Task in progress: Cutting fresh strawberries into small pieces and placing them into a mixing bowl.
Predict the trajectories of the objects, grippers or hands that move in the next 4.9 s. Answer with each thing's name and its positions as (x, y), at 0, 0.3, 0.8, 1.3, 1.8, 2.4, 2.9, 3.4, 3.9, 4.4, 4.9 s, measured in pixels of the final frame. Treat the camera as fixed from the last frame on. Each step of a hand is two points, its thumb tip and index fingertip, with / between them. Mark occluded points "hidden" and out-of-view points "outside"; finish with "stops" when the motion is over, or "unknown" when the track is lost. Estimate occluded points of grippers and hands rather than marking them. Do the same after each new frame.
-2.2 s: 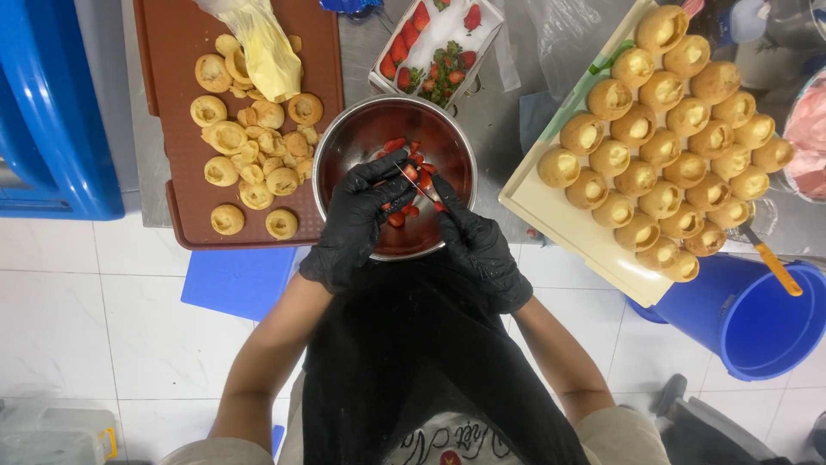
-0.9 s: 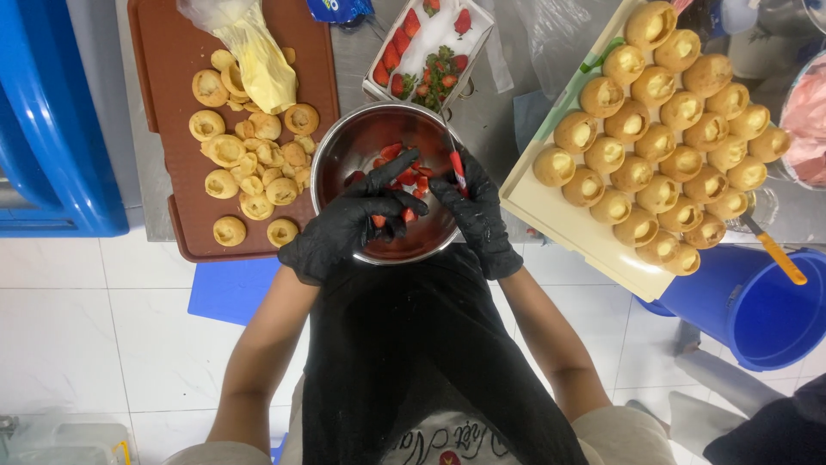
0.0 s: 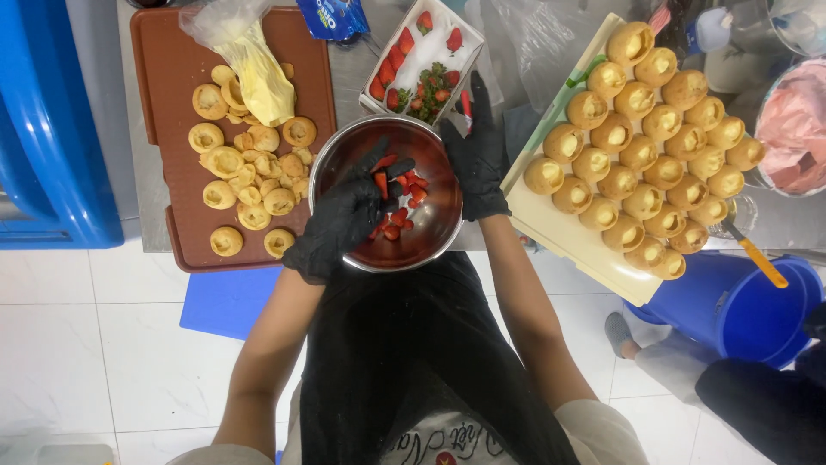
small red-handled knife: (466, 101) (460, 108) (410, 195) (413, 210) (410, 211) (421, 204) (433, 217) (434, 221) (427, 213) (425, 218) (426, 210)
hulled strawberry: (382, 183) (364, 180) (377, 169) (387, 175) (389, 178) (392, 184) (375, 181) (377, 192) (395, 200) (396, 196) (410, 202)
left hand: (378, 197)/(392, 145) (356, 191)/(377, 151) (371, 190)/(374, 154) (380, 184)/(394, 153) (381, 182)/(396, 159) (375, 181)/(400, 165) (384, 192)/(392, 162) (384, 204)/(392, 193) (397, 212)/(408, 199) (398, 210)/(409, 185) (403, 214)/(419, 196)
right hand: (444, 124)/(476, 72) (447, 129)/(454, 95) (422, 213)/(414, 180) (425, 231)/(416, 208) (421, 237)/(412, 226) (432, 218)/(433, 175) (450, 238)/(452, 190) (452, 244)/(446, 196) (440, 233)/(436, 196) (441, 238)/(431, 201) (448, 238)/(435, 193)

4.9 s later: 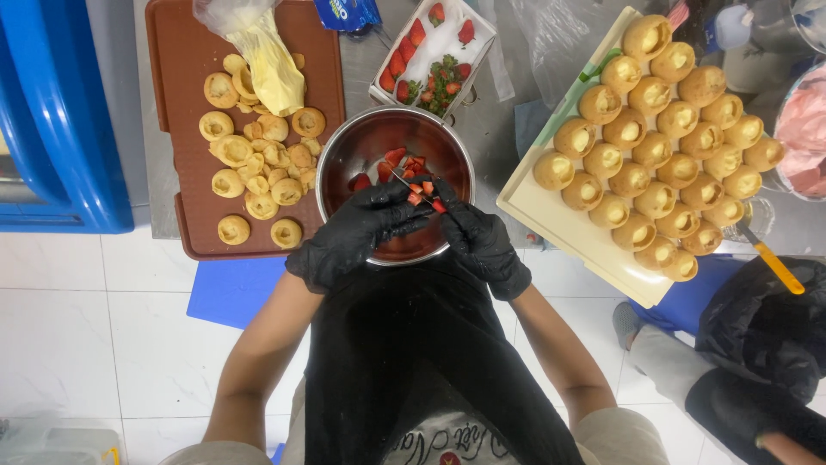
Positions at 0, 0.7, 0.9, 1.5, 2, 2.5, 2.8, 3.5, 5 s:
small red-handled knife: (434, 204) (429, 202) (441, 196) (472, 192) (438, 203) (434, 193) (436, 193) (435, 205) (436, 215)
hulled strawberry: hidden hidden hidden (411, 157) (417, 160) (426, 179) (419, 182) (414, 175) (404, 206)
left hand: (410, 206)/(427, 188) (406, 203)/(421, 172) (392, 198)/(407, 153) (408, 181)/(413, 173) (407, 170)/(416, 157) (422, 199)/(423, 176) (418, 194)/(422, 171) (407, 183)/(416, 172) (388, 207)/(407, 198)
right hand: (454, 233)/(442, 187) (444, 225)/(439, 191) (456, 221)/(457, 186) (483, 207)/(475, 180) (447, 224)/(451, 184) (442, 217)/(447, 175) (446, 216)/(447, 174) (446, 227)/(449, 183) (450, 237)/(443, 197)

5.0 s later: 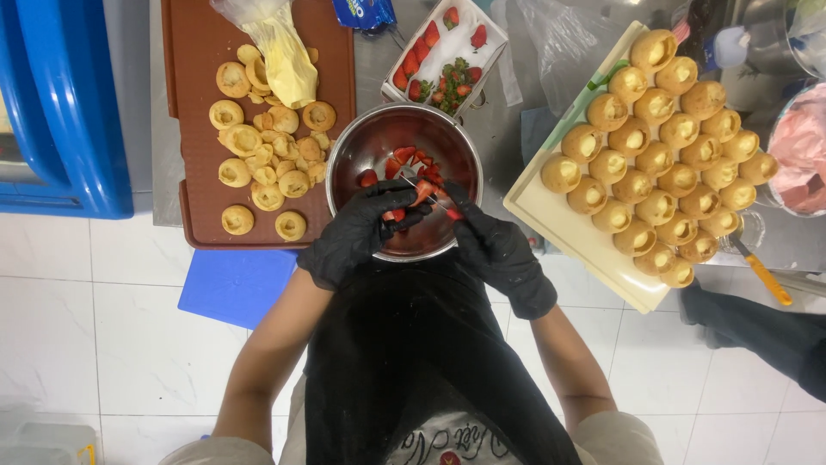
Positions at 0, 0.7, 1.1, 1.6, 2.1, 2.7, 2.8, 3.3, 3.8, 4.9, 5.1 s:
hulled strawberry: (416, 198) (415, 201) (405, 191) (410, 186) (406, 181) (391, 189) (393, 182) (414, 178) (415, 180) (402, 184) (405, 188)
left hand: (400, 198)/(419, 191) (409, 196)/(422, 194) (402, 185)/(416, 174) (411, 187)/(421, 167) (406, 177)/(412, 158) (393, 183)/(407, 160) (396, 190)/(411, 160) (405, 178)/(415, 164) (415, 189)/(421, 160) (413, 195)/(421, 164) (414, 196)/(423, 165)

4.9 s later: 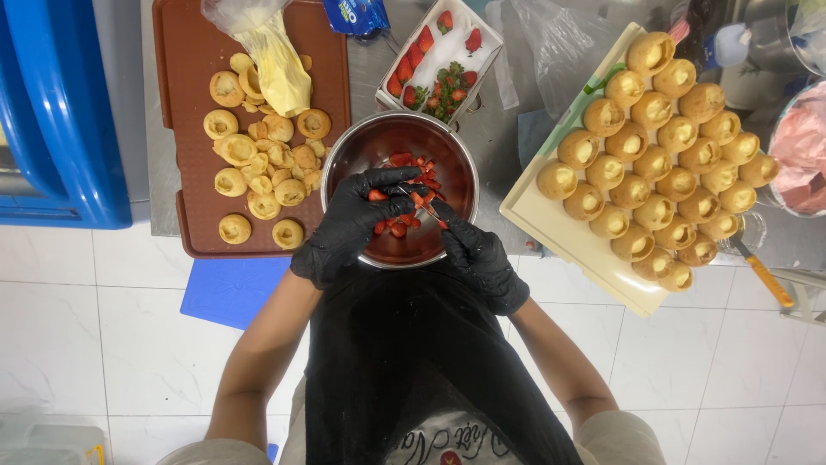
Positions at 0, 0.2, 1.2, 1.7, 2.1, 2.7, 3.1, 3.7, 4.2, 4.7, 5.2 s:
small red-handled knife: (439, 221) (438, 221) (452, 208) (442, 222) (440, 220) (434, 215) (430, 212) (433, 202) (448, 218) stops
hulled strawberry: (398, 196) (401, 201) (390, 184) (407, 200) (413, 210) (405, 178) (415, 185) (421, 188) (398, 185) (405, 199) (393, 190)
left hand: (409, 208)/(417, 176) (409, 208)/(419, 177) (404, 197)/(404, 162) (405, 198)/(426, 182) (411, 210)/(428, 191) (403, 186)/(409, 158) (411, 192)/(415, 162) (411, 191)/(416, 163) (403, 198)/(399, 162) (411, 212)/(420, 187) (404, 201)/(404, 172)
right hand: (450, 240)/(441, 205) (447, 236)/(442, 203) (455, 229)/(457, 188) (454, 242)/(447, 211) (452, 240)/(446, 212) (444, 238)/(440, 202) (438, 236)/(437, 198) (442, 226)/(445, 189) (461, 241)/(456, 205) (458, 241)/(447, 203) (456, 246)/(450, 220)

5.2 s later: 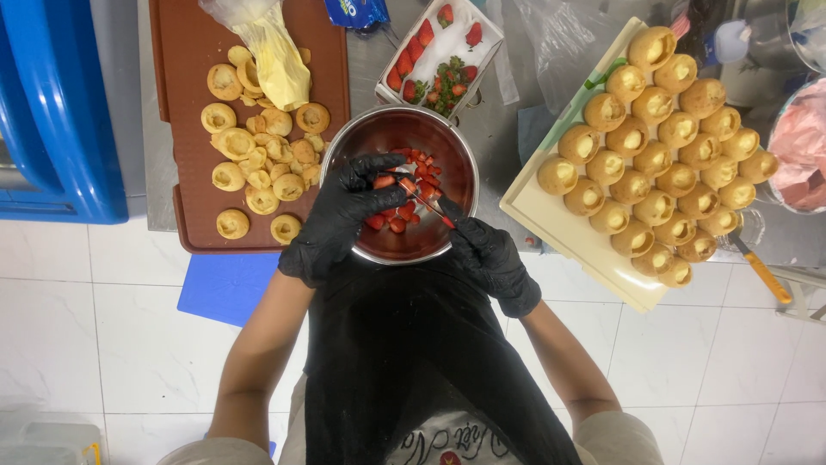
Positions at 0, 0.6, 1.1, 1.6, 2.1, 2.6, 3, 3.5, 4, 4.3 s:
small red-handled knife: (443, 217) (428, 209) (451, 202) (443, 216) (443, 219) (439, 212) (465, 195) (466, 203) (452, 211) (449, 209)
hulled strawberry: (392, 183) (409, 201) (399, 188) (419, 191) (413, 189) (424, 194) hidden hidden hidden hidden
hulled strawberry: hidden hidden hidden hidden hidden hidden hidden (433, 163) (437, 177) (444, 195)
left hand: (404, 195)/(403, 165) (408, 207)/(417, 187) (400, 185)/(414, 172) (417, 201)/(428, 176) (409, 203)/(402, 141) (417, 205)/(409, 152) (399, 169)/(409, 140) (427, 174)/(434, 161) (434, 195)/(441, 170) (439, 207)/(447, 178)
right hand: (455, 240)/(450, 214) (448, 230)/(439, 199) (465, 221)/(458, 195) (456, 242)/(450, 206) (456, 242)/(448, 216) (452, 234)/(446, 201) (472, 215)/(471, 183) (474, 225)/(472, 198) (459, 233)/(458, 200) (455, 229)/(454, 206)

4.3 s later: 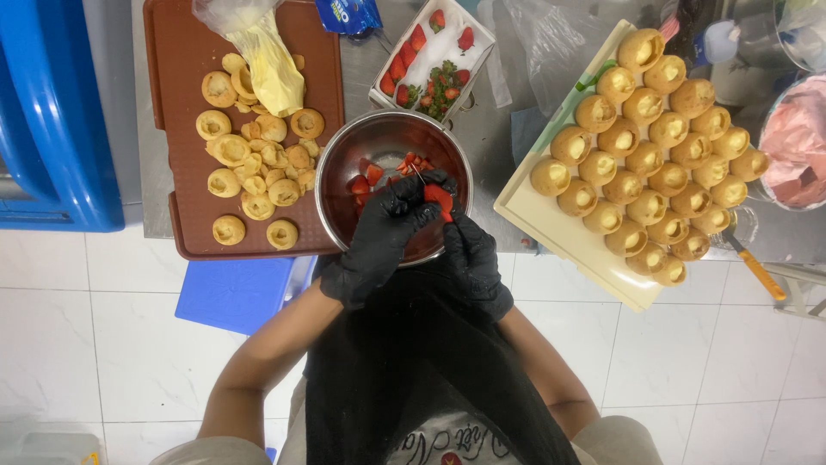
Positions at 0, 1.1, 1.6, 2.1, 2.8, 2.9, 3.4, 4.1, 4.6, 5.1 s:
hulled strawberry: (438, 198) (413, 184) (417, 191) (398, 224) (409, 210) (408, 210) (404, 196) (403, 195) (389, 181) (391, 186)
left hand: (433, 209)/(440, 181) (405, 193)/(412, 175) (414, 207)/(411, 200) (393, 195)/(416, 196) (401, 203)/(413, 202) (402, 205)/(415, 202) (395, 204)/(403, 197) (400, 202)/(408, 195) (389, 187)/(398, 163) (389, 183)/(400, 163)
right hand: (450, 231)/(448, 207) (446, 239)/(447, 196) (441, 227)/(443, 181) (450, 236)/(434, 199) (446, 234)/(440, 198) (447, 234)/(441, 199) (445, 239)/(438, 203) (449, 238)/(438, 202) (451, 224)/(450, 186) (441, 230)/(436, 193)

